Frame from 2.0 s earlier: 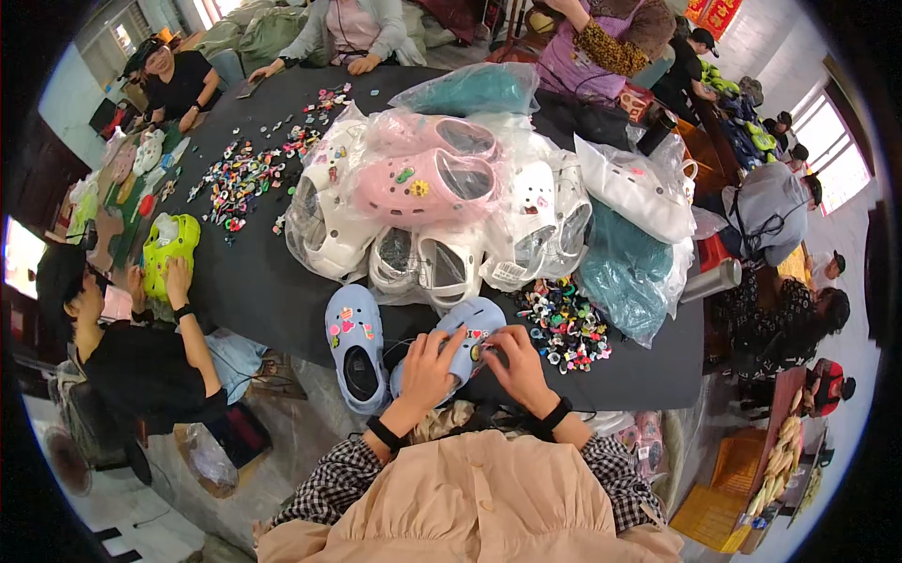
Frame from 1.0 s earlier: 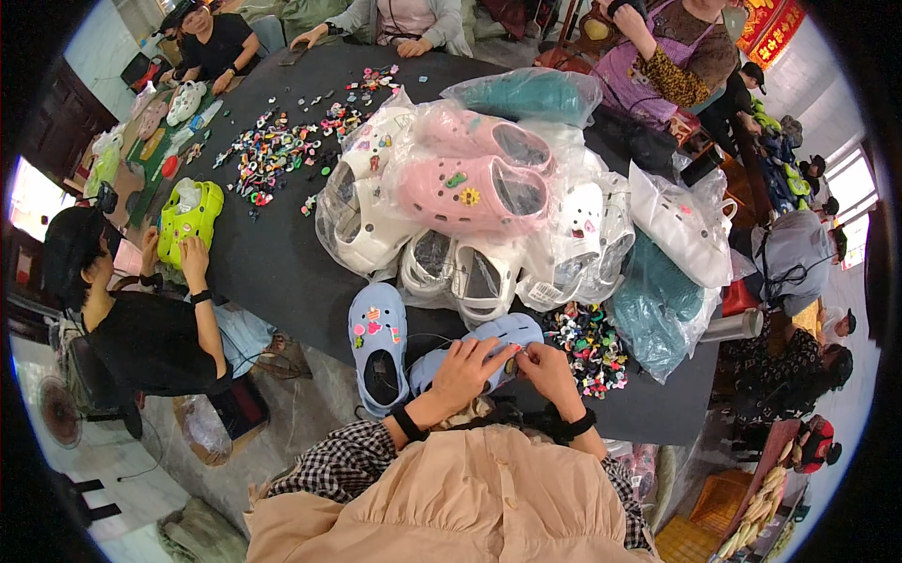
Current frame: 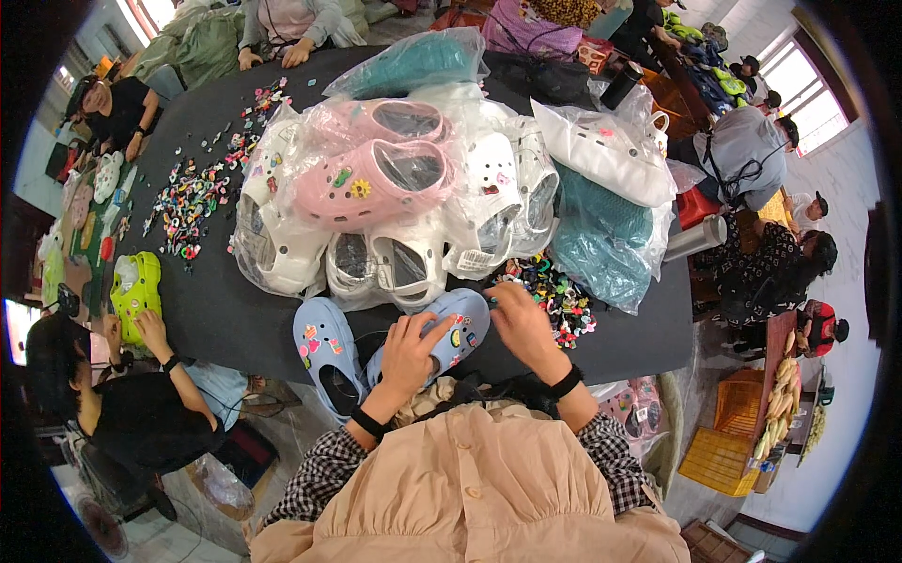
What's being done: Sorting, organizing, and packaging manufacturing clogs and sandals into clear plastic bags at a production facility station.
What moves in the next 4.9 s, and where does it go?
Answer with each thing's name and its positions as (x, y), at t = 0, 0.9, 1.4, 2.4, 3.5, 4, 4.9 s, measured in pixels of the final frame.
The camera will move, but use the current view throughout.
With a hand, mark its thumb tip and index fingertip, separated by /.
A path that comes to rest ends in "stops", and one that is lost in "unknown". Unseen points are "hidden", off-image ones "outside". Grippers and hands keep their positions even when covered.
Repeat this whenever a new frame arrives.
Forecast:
left hand: (424, 349)/(449, 318) (421, 341)/(443, 314) (419, 340)/(443, 315) (415, 331)/(439, 308) (440, 359)/(430, 347) stops
right hand: (496, 311)/(494, 293) (488, 301)/(485, 299) (479, 346)/(457, 320) (472, 339)/(467, 332) (452, 345)/(456, 317) (453, 321)/(457, 316) (453, 343)/(456, 379)

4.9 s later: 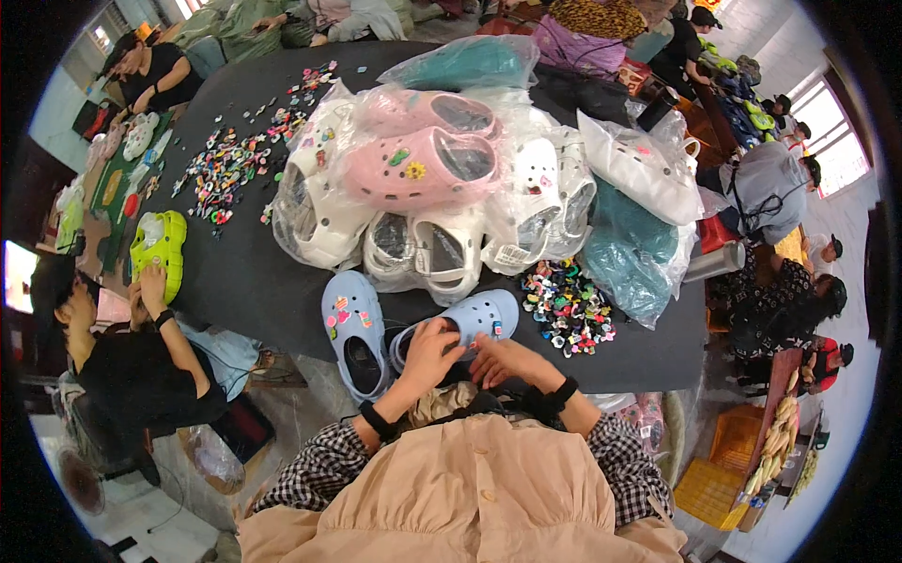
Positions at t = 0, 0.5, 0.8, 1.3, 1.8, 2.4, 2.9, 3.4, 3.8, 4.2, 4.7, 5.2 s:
light blue clog: (459, 327) (456, 330) (458, 329) (462, 330) (459, 329) (458, 331) (451, 338) (450, 348) (457, 363) (479, 353) stops
light blue clog with heart charm: (355, 334) (355, 334) (355, 334) (355, 334) (355, 334) (355, 334) (355, 334) (353, 334) (352, 331) (423, 287) (456, 286) (470, 277)
left hand: (461, 353)/(457, 340) (468, 350)/(462, 339) (467, 348)/(462, 338) (460, 347)/(456, 335) (461, 347)/(455, 335) (460, 347)/(458, 333) (385, 382)/(386, 362) (371, 372)/(361, 353) (367, 328)/(369, 337) (448, 333)/(446, 317) (449, 318)/(461, 312) (467, 302)/(475, 311)
right hand: (480, 334)/(476, 371) (482, 337)/(466, 356) (478, 349)/(465, 360) (526, 330)/(511, 346) (486, 341)/(504, 323) (529, 314)/(526, 329) (499, 310)/(497, 295) (455, 336)/(437, 327) (453, 349)/(440, 343) (461, 344)/(445, 337) (486, 306)/(476, 327) (491, 289)/(484, 319)

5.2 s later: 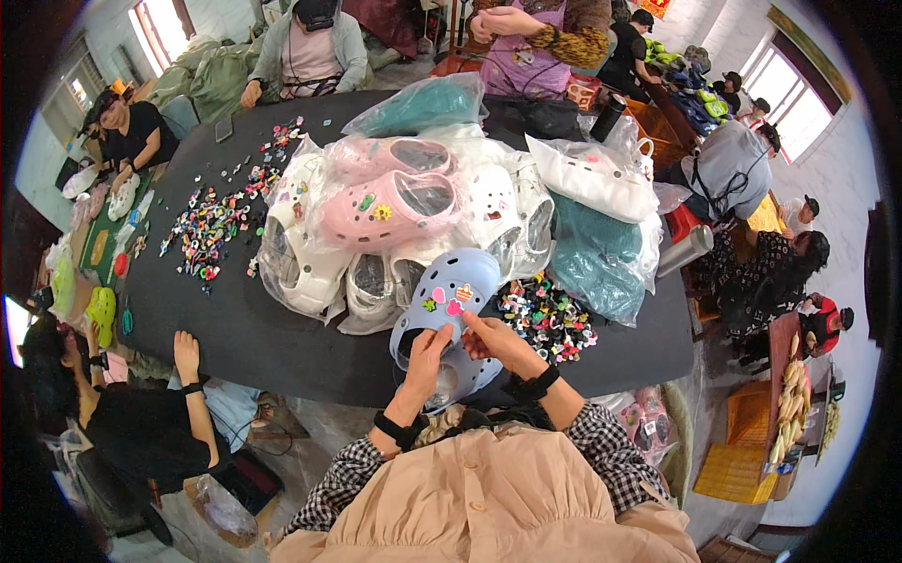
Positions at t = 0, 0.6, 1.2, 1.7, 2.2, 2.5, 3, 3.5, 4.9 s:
left hand: (446, 327)/(455, 335) (441, 330)/(453, 330) (436, 328)/(445, 324) (477, 349)/(475, 341) (476, 348)/(478, 346) (468, 364)/(466, 339) (429, 341)/(447, 309) (443, 341)/(433, 311) (504, 333)/(508, 314)
right hand: (467, 312)/(465, 342) (466, 337)/(461, 346) (468, 342)/(462, 341) (491, 311)/(477, 348) (487, 343)/(480, 355) (499, 349)/(494, 344) (513, 322)/(498, 292) (469, 334)/(453, 301) (533, 311)/(525, 284)

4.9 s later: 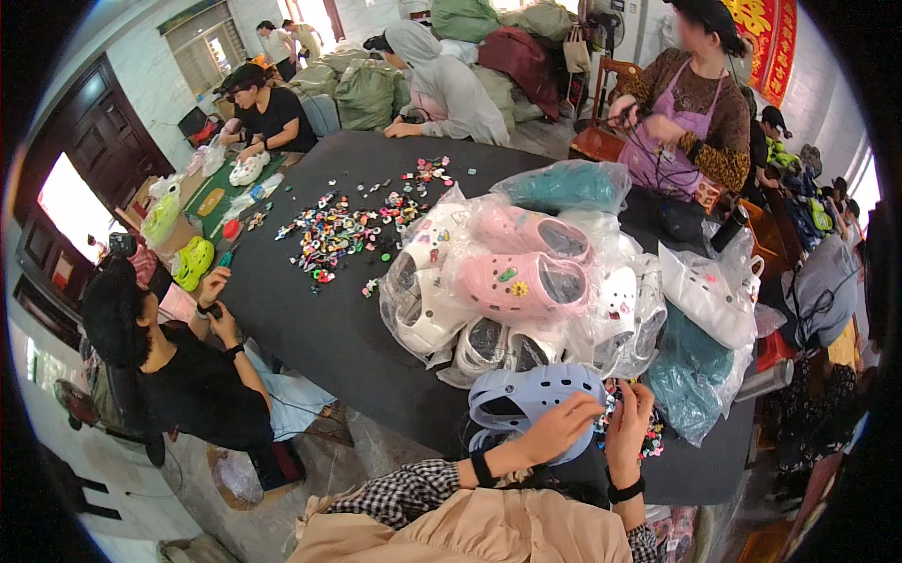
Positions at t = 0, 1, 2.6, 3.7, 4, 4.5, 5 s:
light blue clog: (557, 445) (557, 445) (558, 448) (368, 355) stops
light blue clog with heart charm: (536, 394) (538, 392) (548, 396) (321, 328) stops
pink clog with green and flower charms: (521, 284) (521, 284) (521, 284) (521, 284) (521, 284) (520, 277) (497, 362)
pink clog with mustache charm: (531, 234) (531, 234) (531, 234) (531, 234) (531, 234) (534, 232) (529, 302)
clear plastic bag: (524, 263) (524, 263) (524, 263) (524, 263) (524, 263) (524, 262) (516, 345)
left hand: (588, 425)/(599, 409) (556, 432)/(571, 416) (519, 438)/(525, 413) (335, 372)/(318, 357) (422, 336)/(418, 315) (472, 271)/(451, 258) (417, 346)/(422, 330)
right hand: (619, 411)/(621, 385) (576, 427)/(579, 425) (581, 460)/(590, 430) (576, 468)/(575, 452) (572, 460)/(570, 445) (569, 472)/(569, 456) (596, 435)/(597, 418)

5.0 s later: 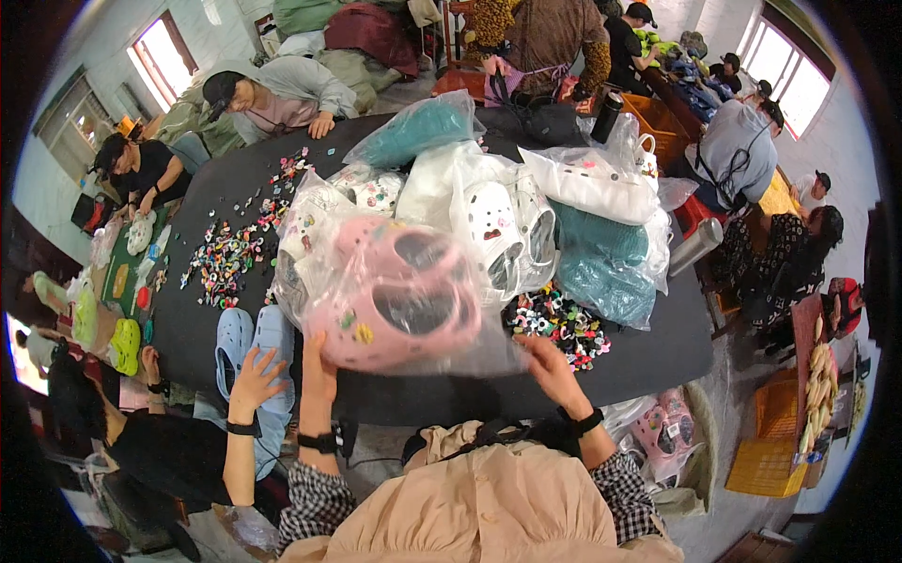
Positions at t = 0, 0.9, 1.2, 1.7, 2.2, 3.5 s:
pink clog with green and flower charms: (395, 321) (432, 396) (435, 396) (479, 396) (523, 405) (400, 361)
pink clog with mustache charm: (403, 253) (422, 339) (425, 337) (472, 335) (551, 334) (479, 327)
clear plastic bag: (406, 298) (430, 359) (433, 352) (412, 359) (334, 349) (354, 260)
left hand: (318, 334)/(321, 318) (363, 386)/(379, 375) (365, 391)/(368, 388) (350, 368)/(357, 363) (280, 389)/(256, 364) (370, 307)/(374, 275)
right hand: (526, 356)/(520, 339) (485, 385)/(475, 361) (493, 377)/(485, 359) (535, 371)/(532, 364) (579, 398)/(587, 387) (440, 385)/(443, 375)

